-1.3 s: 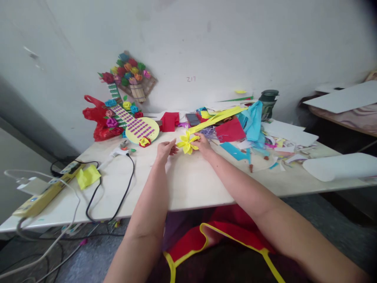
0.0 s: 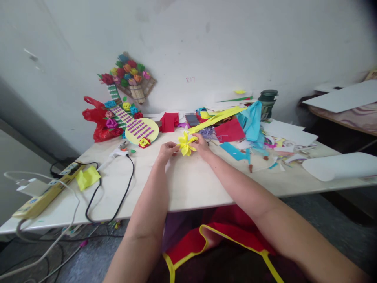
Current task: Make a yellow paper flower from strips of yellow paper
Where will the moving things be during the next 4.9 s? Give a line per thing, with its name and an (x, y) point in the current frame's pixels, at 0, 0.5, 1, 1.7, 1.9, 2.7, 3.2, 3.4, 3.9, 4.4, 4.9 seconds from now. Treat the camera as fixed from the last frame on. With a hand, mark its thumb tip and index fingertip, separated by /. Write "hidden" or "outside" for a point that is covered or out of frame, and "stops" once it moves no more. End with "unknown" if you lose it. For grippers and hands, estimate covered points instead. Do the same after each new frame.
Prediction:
left hand: (182, 146)/(178, 148) (181, 144)/(179, 146) (183, 145)/(179, 141) (183, 146)/(181, 146) (184, 146)/(181, 147) (183, 146)/(183, 147) (185, 146)/(184, 147) (186, 144)/(183, 145) (181, 140)/(178, 138) (185, 144)/(182, 141) (174, 141)/(173, 138)

